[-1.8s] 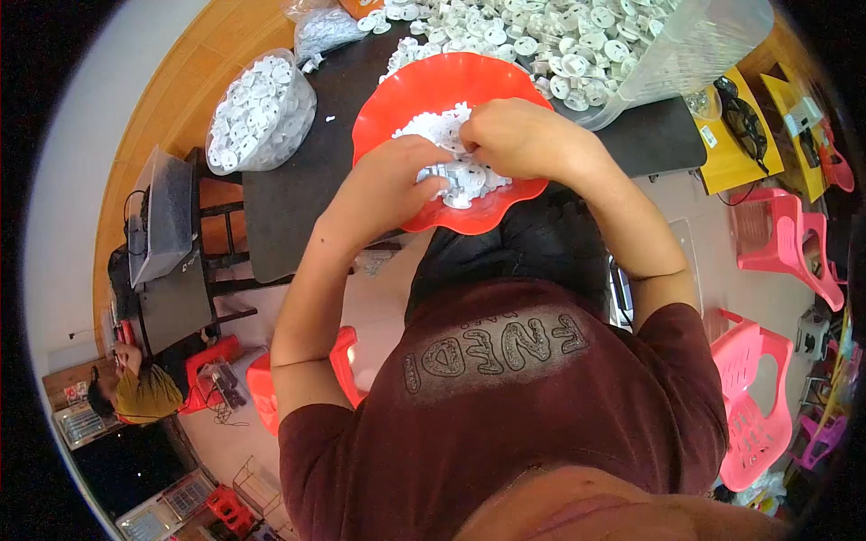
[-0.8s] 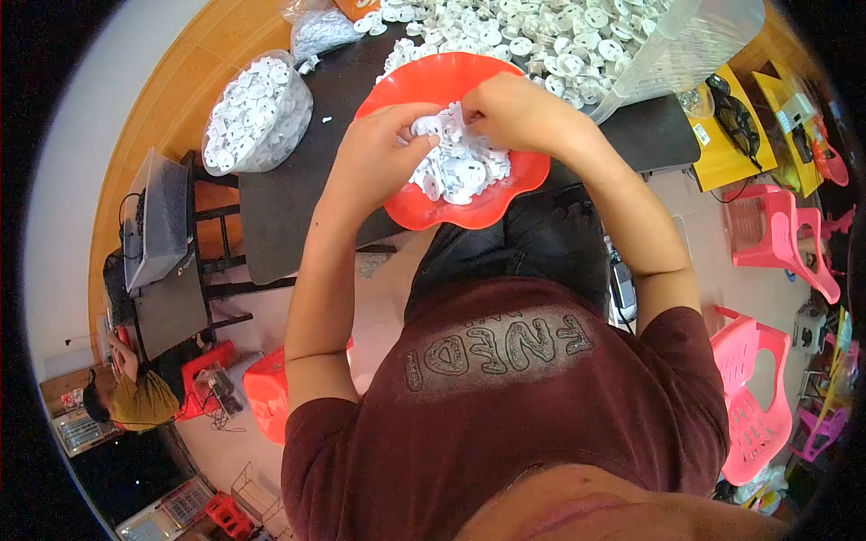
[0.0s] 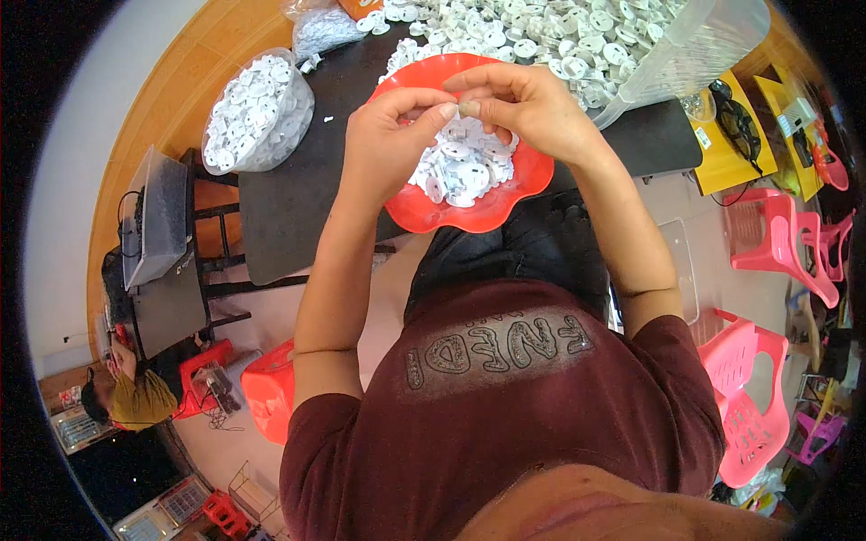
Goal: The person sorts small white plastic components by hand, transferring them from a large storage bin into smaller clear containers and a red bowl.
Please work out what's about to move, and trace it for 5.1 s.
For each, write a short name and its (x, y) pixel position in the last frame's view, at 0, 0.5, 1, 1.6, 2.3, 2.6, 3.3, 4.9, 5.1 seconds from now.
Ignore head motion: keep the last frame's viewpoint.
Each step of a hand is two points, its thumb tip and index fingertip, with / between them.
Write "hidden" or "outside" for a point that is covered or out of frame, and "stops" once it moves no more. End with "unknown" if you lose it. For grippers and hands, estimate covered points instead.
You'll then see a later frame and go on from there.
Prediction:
left hand: (451, 111)/(448, 100) (436, 95)/(445, 99) (448, 80)/(466, 80) (449, 120)/(451, 108) (436, 108)/(453, 97) (429, 100)/(448, 83) (443, 115)/(442, 78) (446, 122)/(445, 84) (447, 124)/(447, 88)
right hand: (469, 107)/(452, 90) (461, 103)/(452, 83) (485, 85)/(473, 71) (490, 106)/(490, 98) (492, 113)/(490, 103) (486, 106)/(486, 94) (466, 106)/(468, 95) (478, 106)/(472, 97) (477, 107)/(472, 95)

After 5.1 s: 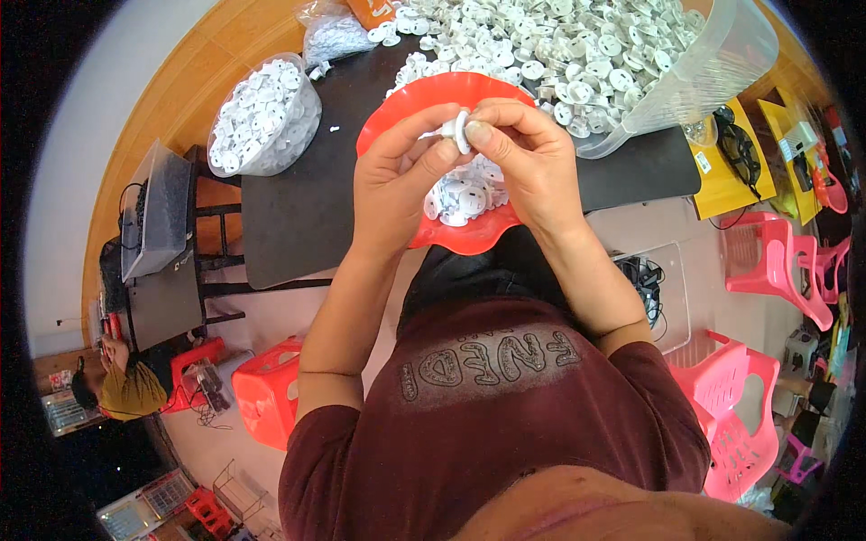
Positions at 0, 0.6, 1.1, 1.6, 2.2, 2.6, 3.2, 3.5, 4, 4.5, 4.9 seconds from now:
round clear tub of white parts: (264, 116) (264, 116) (264, 116) (264, 116) (262, 116) (258, 127) (236, 197) (209, 236) (181, 290) (162, 306) (164, 309)
left hand: (449, 146)/(452, 110) (442, 153)/(442, 115) (440, 149)/(439, 111) (280, 138)/(252, 128) (247, 161)/(253, 149) (242, 184)/(248, 165) (235, 260)/(241, 234) (227, 299)/(230, 273) (199, 344)/(201, 323) (170, 326)/(176, 318) (259, 145)/(233, 136)
right hand: (479, 131)/(476, 119) (471, 129)/(462, 117) (467, 124)/(459, 118) (471, 143)/(470, 122) (461, 173)/(456, 149) (460, 171)/(450, 143) (439, 172)/(428, 146) (432, 171)/(418, 147) (449, 166)/(435, 142) (452, 166)/(438, 144) (461, 171)/(449, 145)

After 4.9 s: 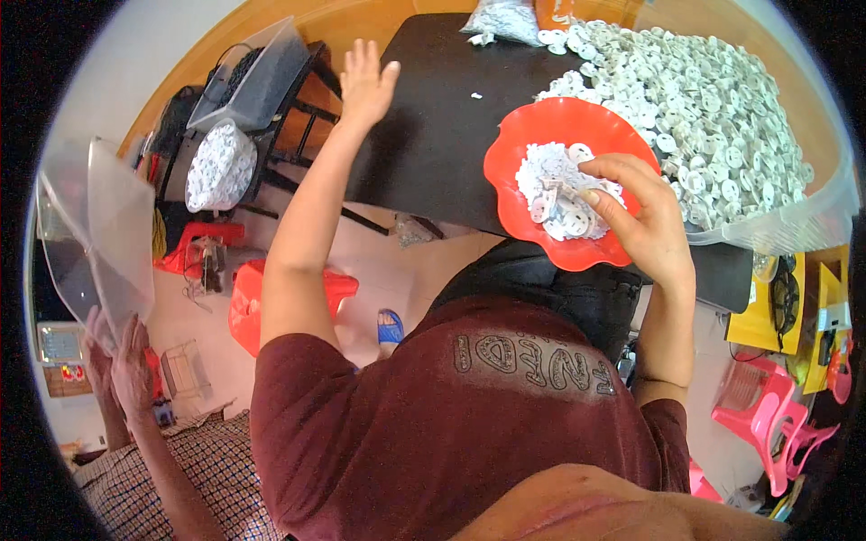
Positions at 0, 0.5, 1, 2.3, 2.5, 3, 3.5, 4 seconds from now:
clear rectangular plastic box: (97, 237) (97, 237) (97, 237) (422, 58) (475, 59) stops
white plastic disc: hidden hidden hidden hidden hidden hidden (619, 73) (600, 107)
left hand: (395, 73)/(373, 52) (454, 81)/(443, 65) (508, 45)/(482, 28) (524, 50)/(494, 41) (594, 69)/(588, 45) (613, 106)/(613, 88) (616, 77)/(615, 67) (580, 94)/(611, 108)
right hand: (593, 197)/(594, 171) (602, 210)/(603, 186) (608, 209)/(607, 186) (588, 209)/(590, 205) (592, 207)/(593, 201) (583, 211)/(583, 196) (585, 204)/(589, 199) (582, 213)/(586, 205)

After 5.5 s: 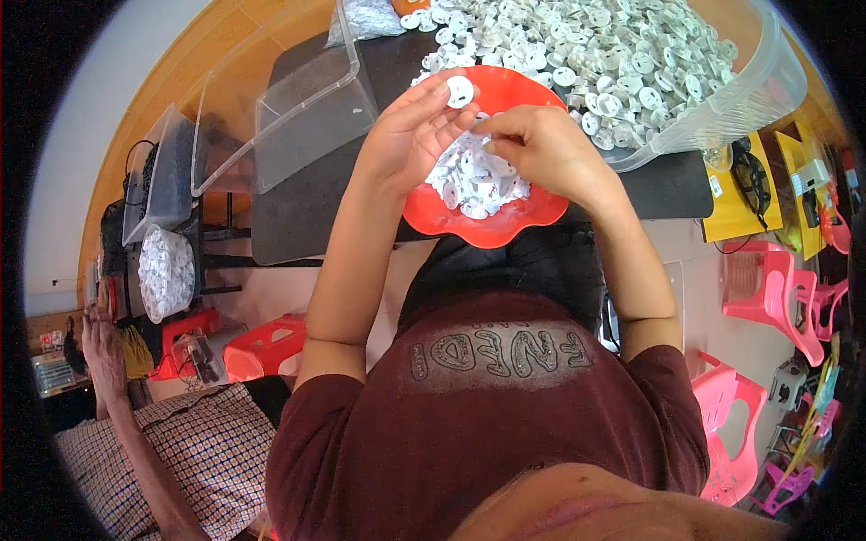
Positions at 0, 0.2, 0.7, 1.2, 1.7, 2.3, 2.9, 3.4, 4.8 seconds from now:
white plastic disc: (457, 92) (460, 92) (474, 99) (486, 105) (497, 106) (507, 107) (513, 116) (515, 119) (326, 12)
left hand: (441, 89)/(458, 76) (440, 88)/(460, 74) (455, 98)/(476, 80) (467, 101)/(485, 86) (482, 113)/(488, 87) (505, 136)/(502, 90) (514, 147)/(511, 95) (516, 146)/(512, 97) (322, 39)/(308, 10)
right hand: (499, 148)/(488, 136) (506, 141)/(499, 131) (510, 141)/(509, 127) (521, 127)/(514, 110) (530, 119)/(522, 106) (525, 122)/(523, 113) (528, 126)/(530, 117) (530, 125)/(528, 118) (540, 121)/(535, 112)

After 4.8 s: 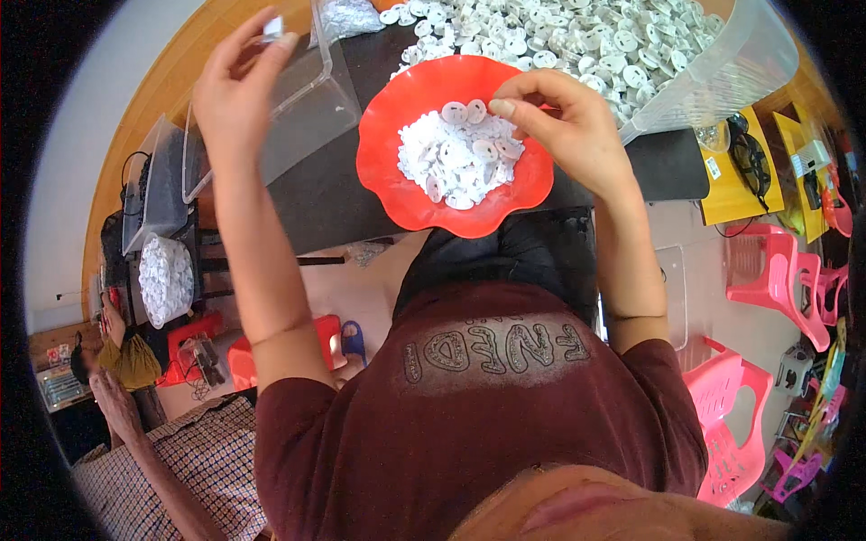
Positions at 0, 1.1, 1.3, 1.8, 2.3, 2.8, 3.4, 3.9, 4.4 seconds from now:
white plastic disc: (273, 27) (289, 144) stops
white plastic disc: hidden hidden hidden (436, 102) (440, 102) (454, 125) (456, 124) (463, 95) (466, 107)
left hand: (278, 52)/(264, 25) (444, 118)/(451, 100) (442, 120)/(445, 112) (427, 99)/(434, 90) (436, 104)/(439, 81) (448, 105)/(465, 100) (451, 104)/(469, 103) (453, 112)/(459, 75) (466, 120)/(466, 80)
right hand: (504, 107)/(499, 98) (486, 120)/(479, 113) (487, 134)/(482, 131) (479, 129)/(477, 119) (479, 115)/(475, 105) (481, 108)/(474, 91) (490, 111)/(486, 98) (485, 107)/(479, 94) (488, 103)/(480, 90)

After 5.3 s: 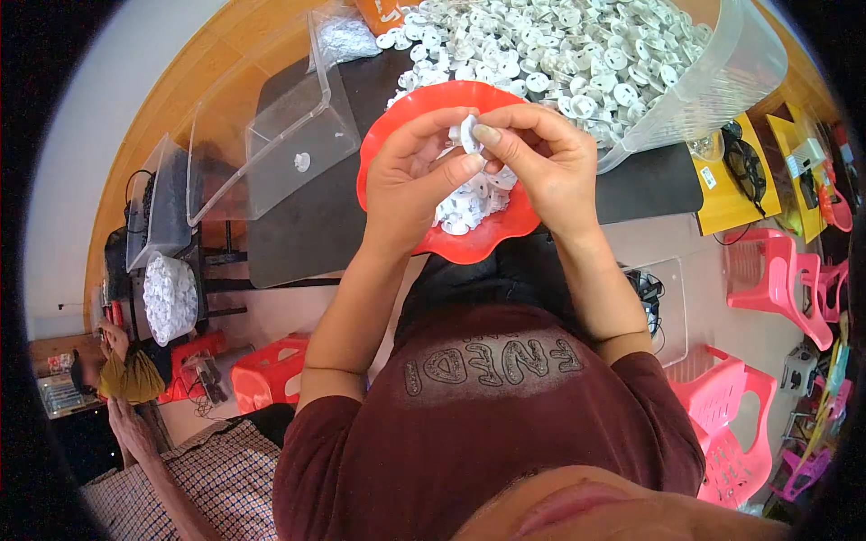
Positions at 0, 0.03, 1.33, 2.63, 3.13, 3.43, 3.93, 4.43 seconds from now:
white plastic disc: (467, 134) (467, 134) (466, 139) (280, 84) (289, 157) stops
white plastic disc: hidden hidden hidden (464, 137) (464, 137) (470, 134) (449, 111) (283, 111)
left hand: (474, 163)/(462, 111) (475, 163)/(464, 112) (476, 168)/(462, 117) (282, 90)/(287, 66) (315, 57)/(316, 40) (460, 139)/(477, 124) (449, 119)/(443, 103) (281, 109)/(273, 102)
right hand: (486, 138)/(482, 124) (487, 138)/(482, 123) (488, 133)/(479, 129) (492, 142)/(489, 133) (496, 166)/(494, 160) (501, 164)/(498, 158) (504, 161)/(491, 155) (470, 169)/(462, 159)

